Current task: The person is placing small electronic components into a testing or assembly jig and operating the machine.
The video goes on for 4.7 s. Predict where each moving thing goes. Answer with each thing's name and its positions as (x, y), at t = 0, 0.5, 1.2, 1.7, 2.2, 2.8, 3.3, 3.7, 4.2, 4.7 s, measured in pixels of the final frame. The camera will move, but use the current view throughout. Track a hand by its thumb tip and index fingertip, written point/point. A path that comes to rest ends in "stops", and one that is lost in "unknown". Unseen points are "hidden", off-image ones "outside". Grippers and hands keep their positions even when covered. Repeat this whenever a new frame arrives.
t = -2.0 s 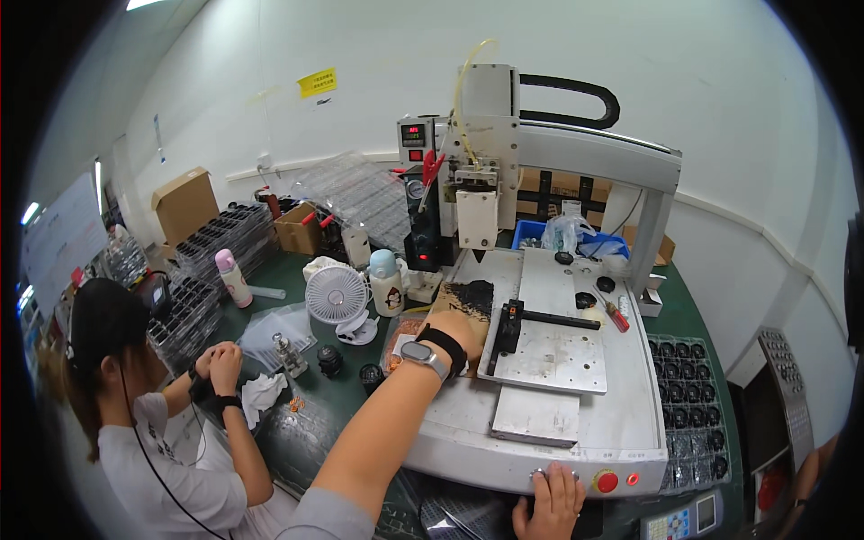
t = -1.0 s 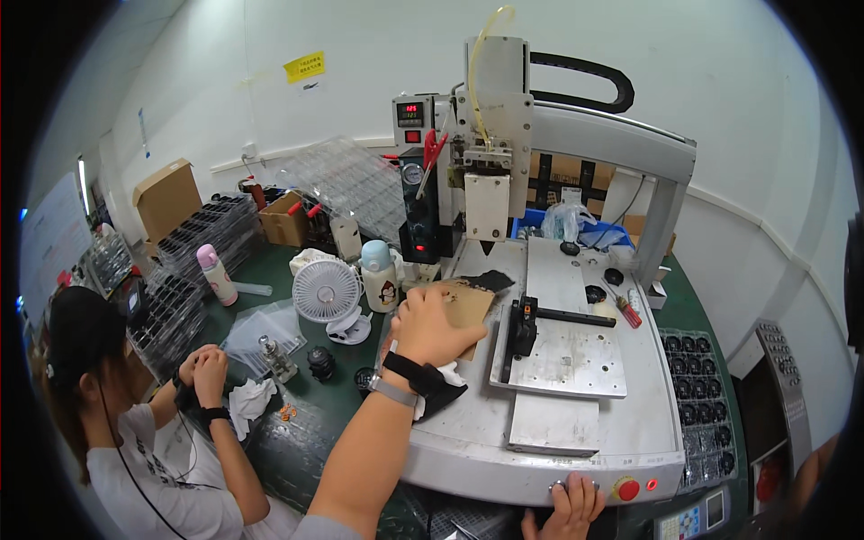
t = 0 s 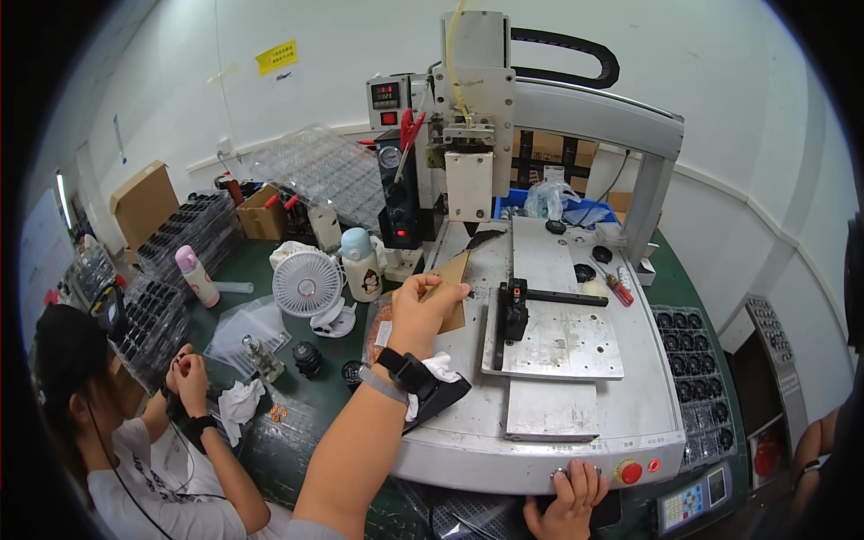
stained brown cardboard sheet: (452, 275) (452, 276) (452, 275) (452, 274) (437, 272) (477, 301) (463, 296) stops
left hand: (459, 289)/(438, 281) (459, 290)/(438, 282) (458, 289)/(438, 281) (460, 288)/(440, 282) (447, 283)/(430, 280) (456, 350)/(434, 303) (450, 347)/(419, 302) (455, 349)/(422, 302) (454, 348)/(423, 304) (446, 348)/(417, 303)

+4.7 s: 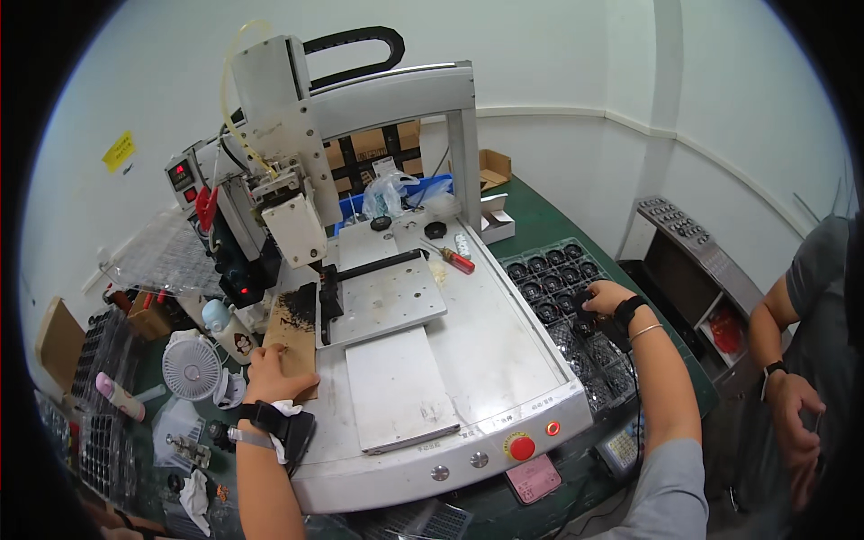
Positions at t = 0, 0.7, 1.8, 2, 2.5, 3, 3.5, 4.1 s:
stained brown cardboard sheet: (293, 333) (293, 333) (277, 330) (253, 348) stops
round black component with orange tab: (331, 278) (331, 278) (331, 278) (331, 278) (327, 303) (290, 356) (278, 377) (264, 352)
round black component with orange tab: (586, 302) (604, 316) (478, 270) (415, 317) (380, 338) hidden hidden hidden
left hand: (314, 382)/(278, 351) (314, 383)/(277, 351) (322, 365)/(290, 338) (335, 348)/(311, 330) (331, 310)/(322, 319) (309, 374)/(286, 385) (298, 390)/(275, 399) (281, 370)/(263, 377)
right hand: (580, 312)/(586, 308) (603, 324)/(608, 311) (480, 268)/(481, 269) (423, 303)/(396, 289) (379, 326)/(369, 326) (340, 309)/(342, 295) (334, 313)/(331, 296) (326, 314)/(334, 300)

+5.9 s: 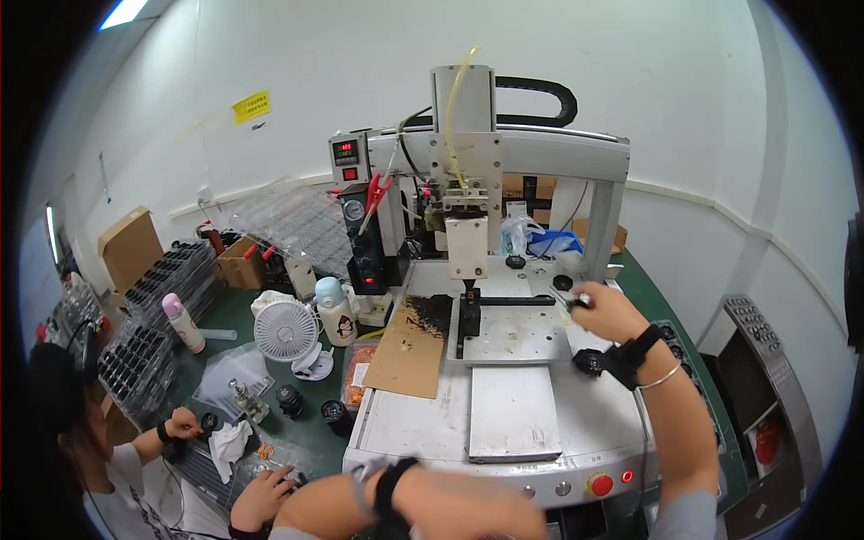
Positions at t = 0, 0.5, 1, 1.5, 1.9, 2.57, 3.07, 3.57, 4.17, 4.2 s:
round black component with orange tab: (470, 300) (470, 300) (470, 300) (470, 300) (470, 300) (470, 300) (470, 300) (475, 328) (458, 330) (460, 333)
round black component with orange tab: (581, 302) (535, 324) (534, 324) (535, 323) (535, 322) (536, 320) (532, 324) (502, 355) hidden hidden
left hand: outside (501, 368)/(507, 375) (526, 402)/(529, 407) (529, 406)/(532, 411) unknown
right hand: (574, 313)/(573, 299) (542, 308)/(528, 310) (540, 310)/(527, 310) (540, 309)/(529, 309) (540, 310)/(528, 307) (544, 306)/(535, 309) (534, 318)/(533, 309) (503, 373)/(487, 338) (480, 315)/(479, 309) (478, 319)/(478, 312)

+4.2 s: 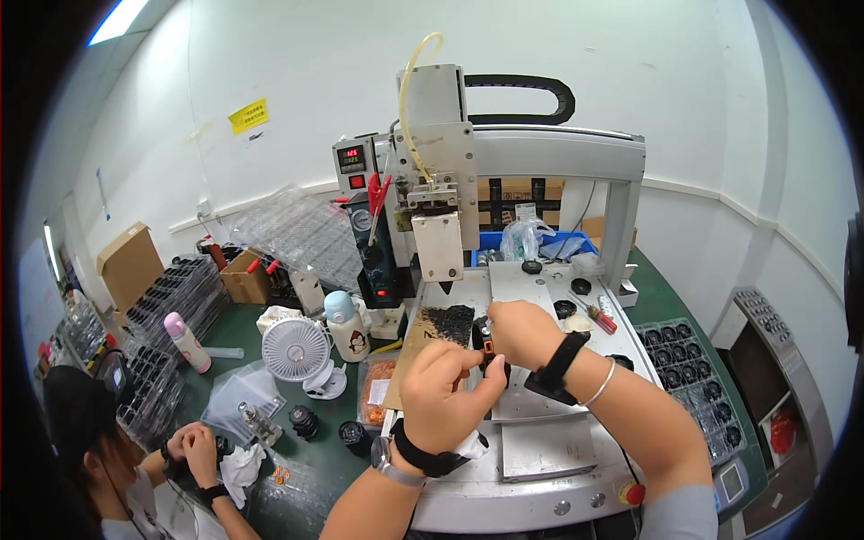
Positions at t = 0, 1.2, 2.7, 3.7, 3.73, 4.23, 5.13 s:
round black component with orange tab: (486, 347) (300, 471) hidden hidden hidden hidden hidden
left hand: (497, 363)/(480, 362) (308, 487)/(296, 489) (562, 441)/(563, 440) (569, 461)/(568, 453) (569, 461)/(568, 453) (572, 462)/(568, 453) (559, 423)/(560, 424)
right hand: (499, 330)/(498, 323) (640, 423)/(637, 409) (553, 312)/(546, 319) (552, 316)/(548, 316) (552, 316)/(548, 316) (553, 318)/(548, 315) (558, 319)/(546, 316)

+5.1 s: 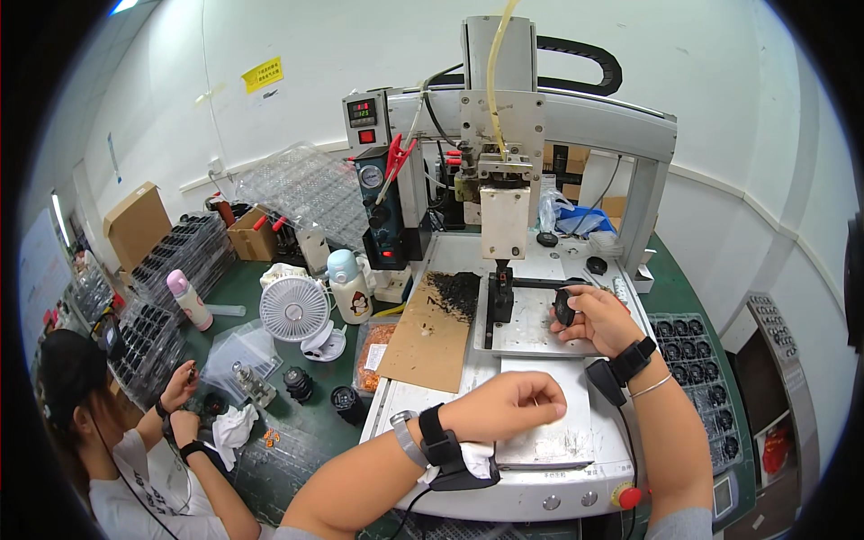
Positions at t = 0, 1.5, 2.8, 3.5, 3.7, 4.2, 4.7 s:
round black component with orange tab: (505, 279) (489, 328) (498, 413) (491, 438) (488, 422) hidden hidden
round black component with orange tab: (563, 308) hidden hidden hidden hidden (513, 305) (513, 305)
left hand: (563, 413)/(563, 413) (498, 351)/(474, 357) (497, 434)/(486, 427) (491, 452)/(480, 451) (475, 446)/(463, 442) (284, 464)/(277, 454) unknown
right hand: (574, 300)/(561, 294) (508, 304)/(508, 306) (463, 321)/(474, 305) (456, 326)/(473, 311) (479, 318)/(490, 284) (651, 489)/(676, 470) (622, 435)/(631, 414)

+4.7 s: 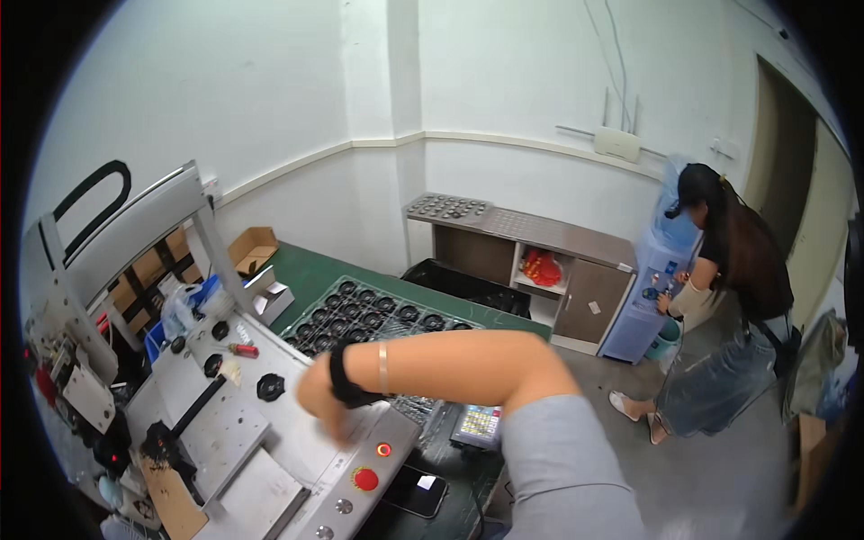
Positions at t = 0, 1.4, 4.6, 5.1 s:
right hand: (341, 432)/(335, 410) (174, 361)/(183, 376) unknown

